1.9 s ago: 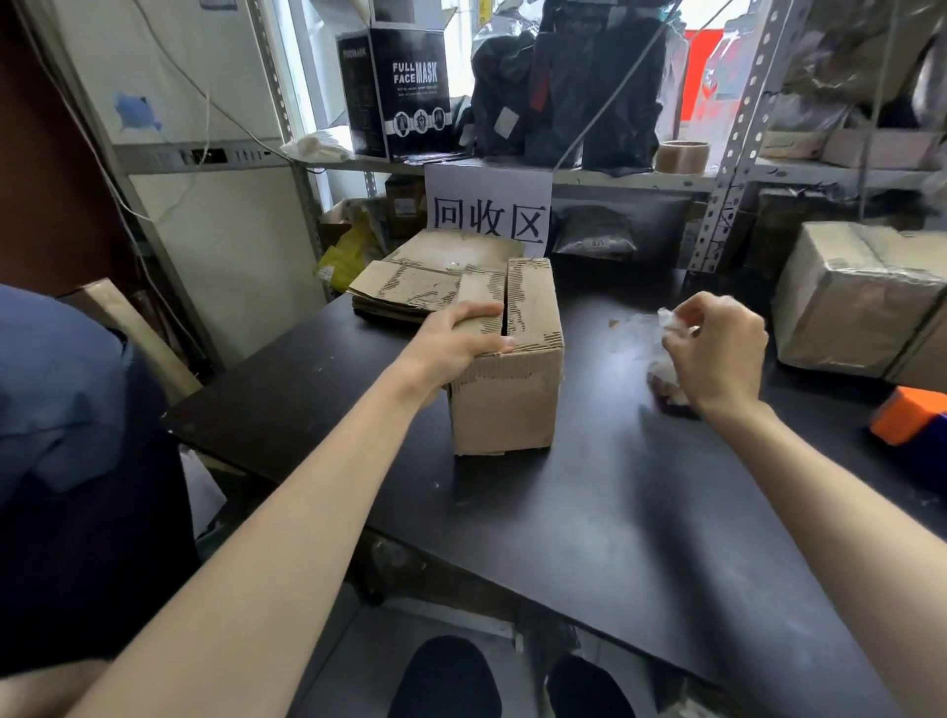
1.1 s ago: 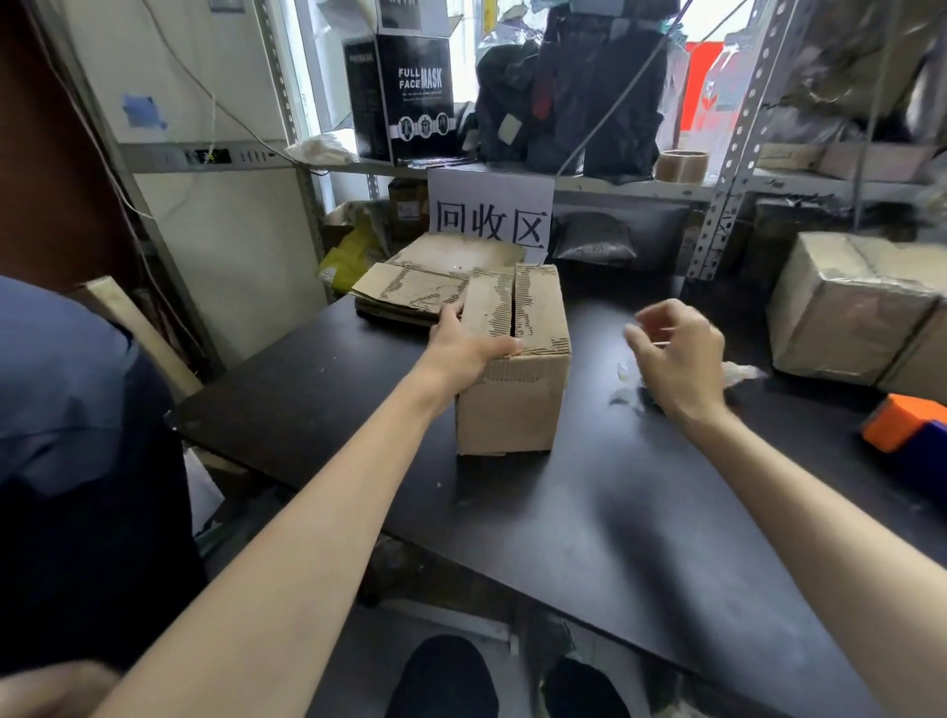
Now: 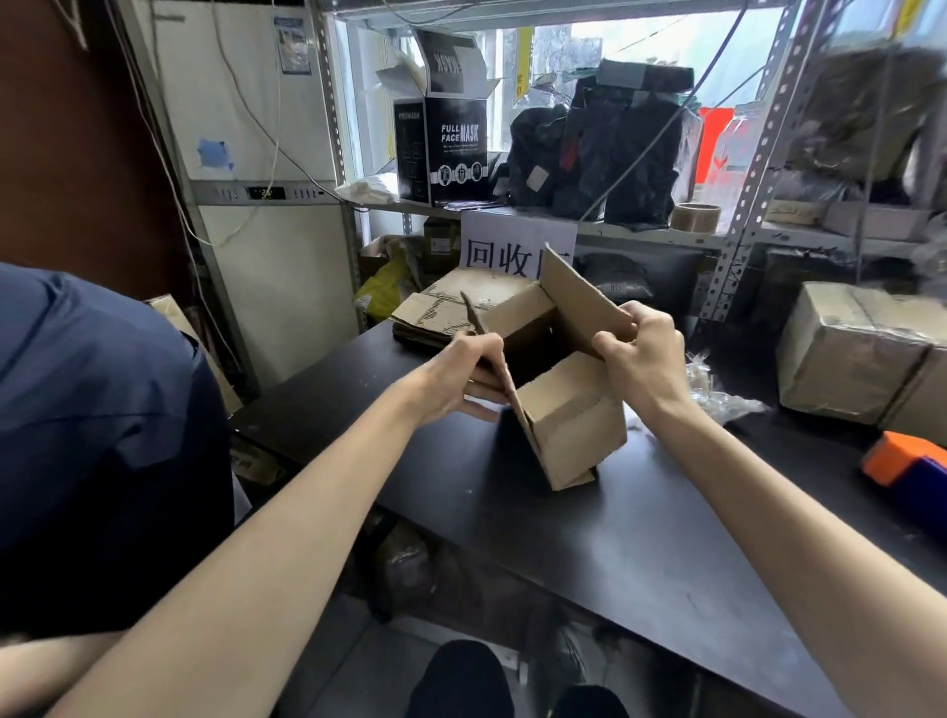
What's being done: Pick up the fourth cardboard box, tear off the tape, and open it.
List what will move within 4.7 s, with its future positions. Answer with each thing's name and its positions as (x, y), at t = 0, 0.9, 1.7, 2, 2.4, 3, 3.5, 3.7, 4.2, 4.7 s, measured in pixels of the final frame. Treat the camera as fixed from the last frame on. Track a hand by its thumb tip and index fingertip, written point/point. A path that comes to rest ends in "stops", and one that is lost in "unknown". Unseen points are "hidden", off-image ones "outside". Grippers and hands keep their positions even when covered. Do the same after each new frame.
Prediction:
small cardboard box with torn flaps: (559, 373) (545, 351) (543, 320) (553, 334) (575, 326) (543, 315) (555, 320) (558, 321) (590, 338) (598, 336)
left hand: (510, 354)/(511, 372) (460, 349)/(474, 308) (431, 301)/(456, 299) (481, 324)/(472, 317) (515, 366)/(487, 305) (497, 323)/(437, 276) (468, 273)/(477, 295) (478, 325)/(454, 312) (566, 320)/(556, 344) (560, 368)/(560, 344)
right hand: (603, 333)/(599, 330) (638, 368)/(630, 315) (657, 335)/(633, 300) (613, 311)/(630, 314) (609, 335)/(670, 306) (632, 313)/(600, 297) (634, 302)/(638, 313) (635, 327)/(658, 329) (603, 299)/(604, 311) (642, 325)/(652, 297)

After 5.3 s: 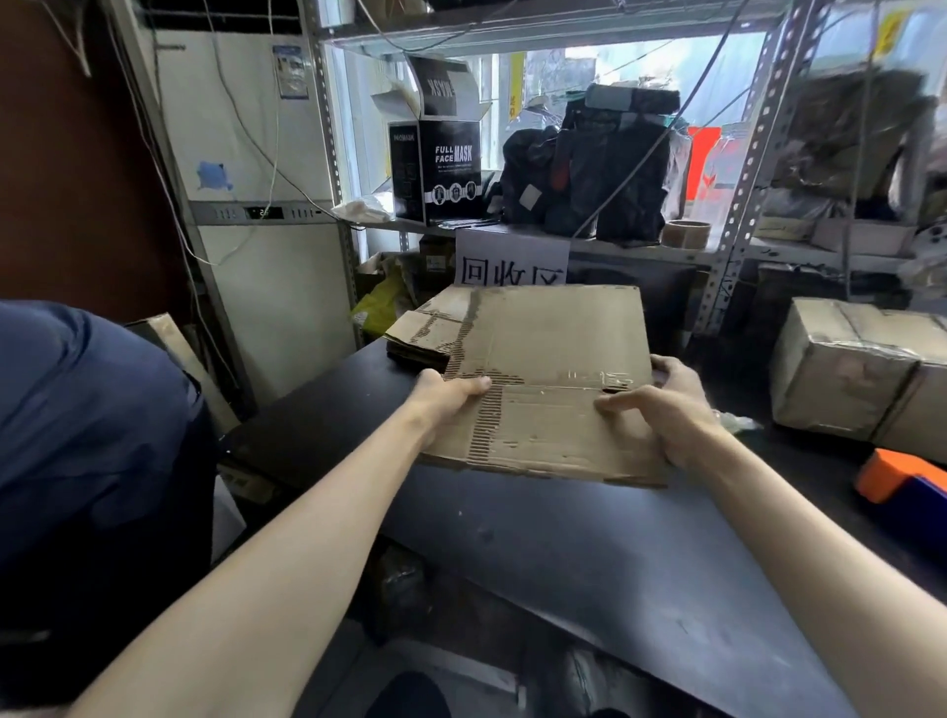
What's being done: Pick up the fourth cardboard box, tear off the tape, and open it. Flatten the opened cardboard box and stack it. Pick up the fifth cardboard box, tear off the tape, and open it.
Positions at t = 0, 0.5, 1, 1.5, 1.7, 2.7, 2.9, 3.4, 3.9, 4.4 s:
small cardboard box with torn flaps: (547, 383) (481, 306) (468, 317) (450, 314) stops
small taped cardboard box: (842, 367) (842, 367) (842, 367) (842, 367) (842, 367) (786, 330) (745, 287) (666, 296) (566, 381) (549, 371)
strip of clear packing tape: hidden hidden hidden hidden hidden (806, 285) (768, 260) (709, 284) (612, 334) (599, 367)
left hand: (498, 372)/(470, 381) (432, 330)/(408, 292) (404, 327)/(404, 309) (482, 347)/(488, 342) (535, 350)/(549, 338) (723, 335)/(701, 312) (716, 300)/(649, 290) (706, 277)/(579, 262) (590, 399)/(538, 274) (571, 409)/(549, 274)
right hand: (595, 406)/(631, 362) (514, 350)/(536, 309) (474, 349)/(496, 337) (491, 364)/(488, 363) (562, 350)/(566, 349) (764, 358)/(863, 329) (733, 343)/(824, 301) (664, 369)/(748, 308) (623, 354)/(616, 320) (601, 378)/(604, 360)

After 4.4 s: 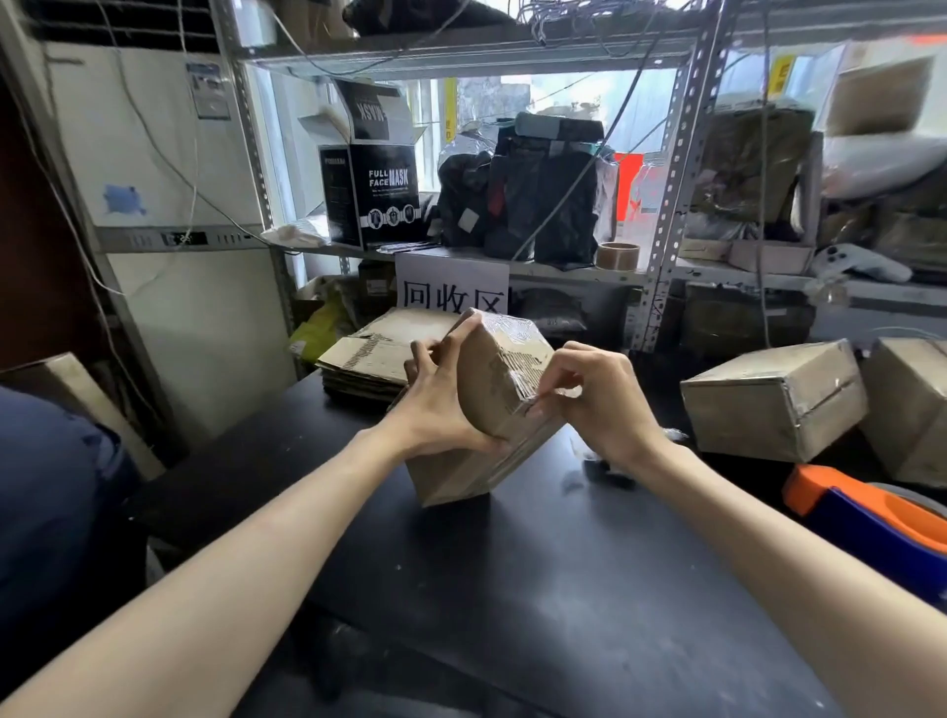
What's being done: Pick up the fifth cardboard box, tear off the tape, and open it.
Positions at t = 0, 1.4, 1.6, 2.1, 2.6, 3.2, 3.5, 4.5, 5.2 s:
small taped cardboard box: (487, 406) (487, 381) (484, 383) (485, 392) (482, 391) (474, 407) (485, 418) (502, 414) (493, 394)
strip of clear packing tape: (533, 403) (533, 416) (535, 417) (572, 409) (558, 424) (528, 411) (551, 400) (554, 409) (538, 393)
left hand: (507, 449)/(478, 310) (529, 431)/(511, 310) (526, 427)/(499, 312) (510, 448)/(484, 329) (505, 454)/(487, 333) (488, 425)/(433, 321) (514, 406)/(445, 314) (511, 444)/(447, 337) (508, 405)/(444, 347)
right hand: (535, 416)/(536, 397) (535, 415)/(559, 420) (539, 412)/(553, 419) (582, 356)/(603, 376) (563, 411)/(568, 413) (571, 387)/(555, 385) (591, 405)/(566, 398) (555, 414)/(564, 418) (550, 404)/(545, 411)

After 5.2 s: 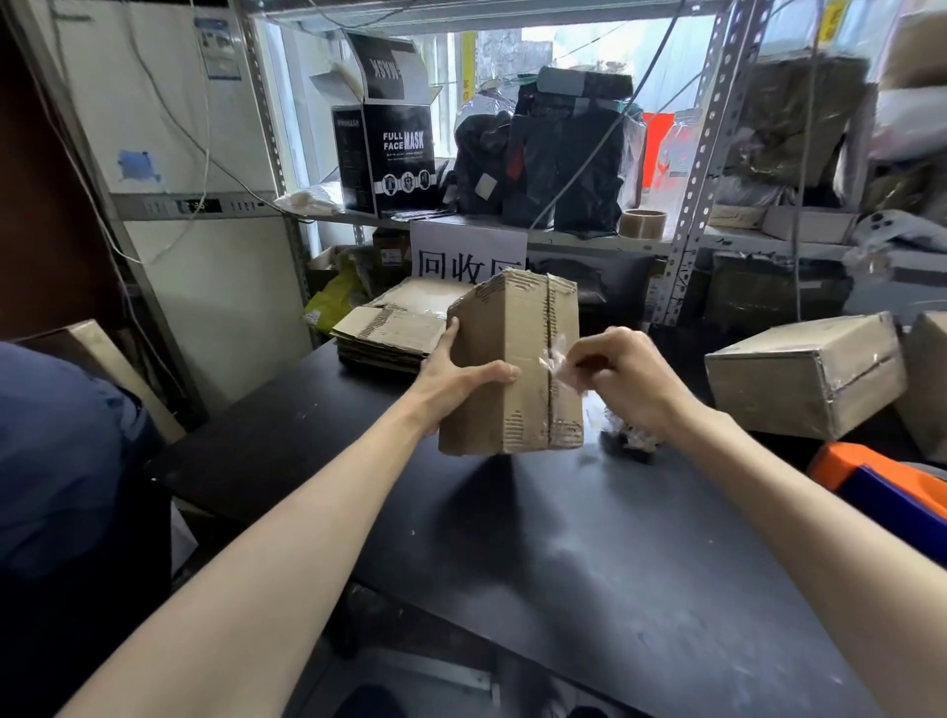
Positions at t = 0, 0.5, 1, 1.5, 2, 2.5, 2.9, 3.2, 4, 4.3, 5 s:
small taped cardboard box: (511, 363) (511, 364) (515, 363) (512, 362) (514, 362) (517, 361) (523, 361) (531, 361) (519, 360) (517, 360) (511, 363)
strip of clear packing tape: (556, 363) (550, 374) (558, 409) (555, 399) (561, 405) (563, 404) (571, 428) (592, 424) (574, 420) (579, 413) (562, 420)
left hand: (526, 374)/(460, 315) (534, 373)/(458, 319) (527, 372)/(462, 323) (525, 371)/(459, 323) (537, 371)/(459, 323) (532, 374)/(464, 323) (554, 372)/(472, 323) (564, 361)/(475, 327) (550, 353)/(464, 331) (554, 352)/(461, 333) (550, 341)/(457, 336)
right hand: (570, 374)/(564, 382) (556, 383)/(545, 367) (581, 412)/(557, 404) (567, 390)/(555, 386) (568, 399)/(561, 394) (565, 403)/(569, 396) (579, 437)/(580, 427) (572, 425)/(577, 392) (546, 420)/(572, 417) (544, 421)/(564, 385) (571, 415)/(583, 418)

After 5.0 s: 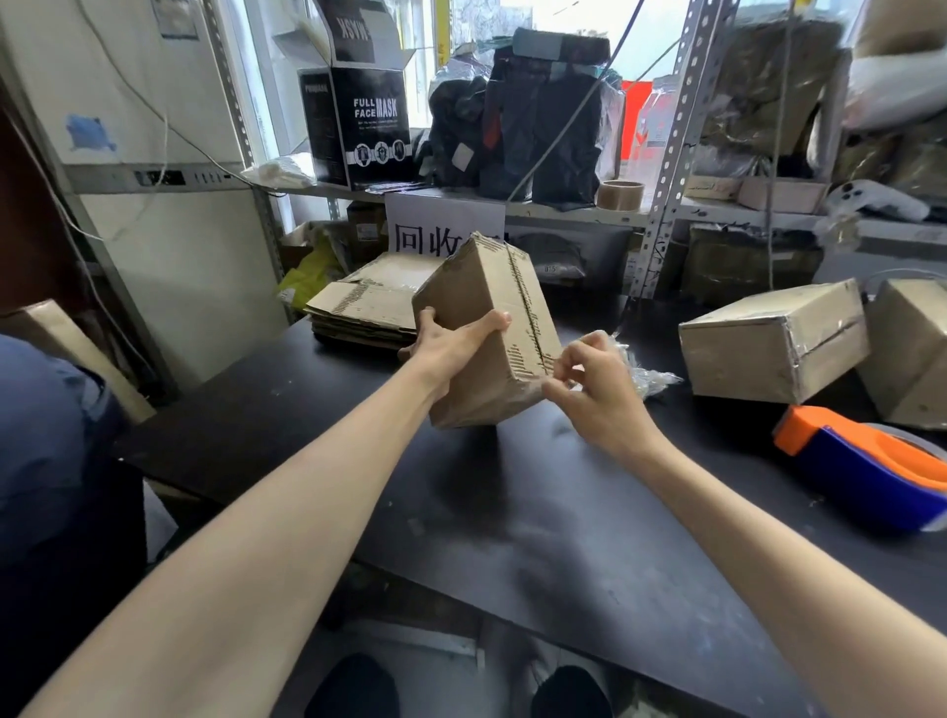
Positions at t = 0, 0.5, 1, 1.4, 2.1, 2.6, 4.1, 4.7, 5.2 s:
small taped cardboard box: (485, 333) (477, 334) (491, 325) (494, 330) (502, 324) (510, 324) stops
crumpled wad of clear tape: (636, 375) (636, 375) (636, 375) (636, 375) (636, 375) (636, 375) (608, 374) (614, 373) (597, 397)
strip of clear packing tape: (536, 388) (565, 371) (560, 384) (572, 394) (534, 403) (602, 347) hidden hidden hidden
left hand: (522, 308)/(431, 308) (506, 313)/(419, 302) (536, 358)/(437, 297) (527, 357)/(454, 322) (540, 356)/(449, 302) (526, 347)/(460, 277) (530, 361)/(457, 277) (529, 359)/(463, 276) (522, 349)/(452, 283)
right hand: (544, 383)/(555, 385) (578, 355)/(581, 347) (558, 378)/(563, 369) (578, 385)/(591, 364) (550, 410)/(543, 398) (601, 345)/(609, 339) (618, 370)/(633, 364) (644, 379)/(687, 336) (551, 381)/(575, 342)

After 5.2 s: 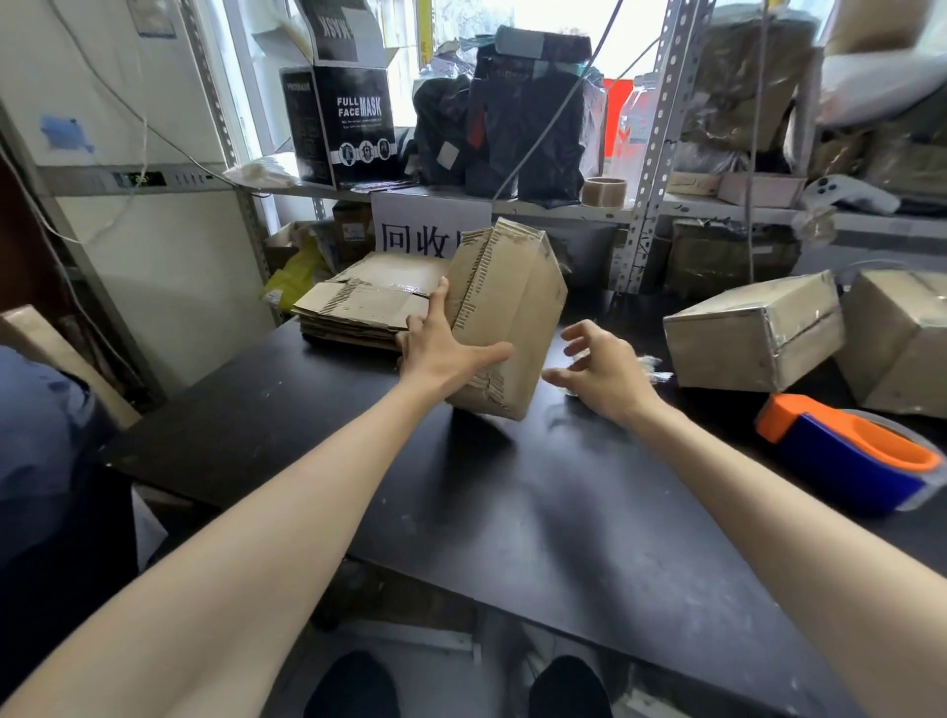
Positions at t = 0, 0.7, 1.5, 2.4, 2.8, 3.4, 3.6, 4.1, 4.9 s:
small taped cardboard box: (502, 317) (492, 349) (505, 363) (488, 339) (488, 338) (483, 338) stops
left hand: (511, 344)/(440, 281) (483, 280)/(455, 273) (527, 356)/(512, 276) (532, 346)/(529, 256) (525, 360)/(511, 267) (513, 360)/(485, 270) (511, 357)/(487, 269) (570, 364)/(526, 278) (539, 360)/(528, 267)
right hand: (540, 376)/(563, 337) (523, 285)/(550, 287) (562, 313)/(566, 308) (514, 318)/(509, 275) (514, 331)/(526, 320) (528, 342)/(520, 312) (565, 343)/(539, 334) (529, 310)/(561, 324) (556, 324)/(559, 283)

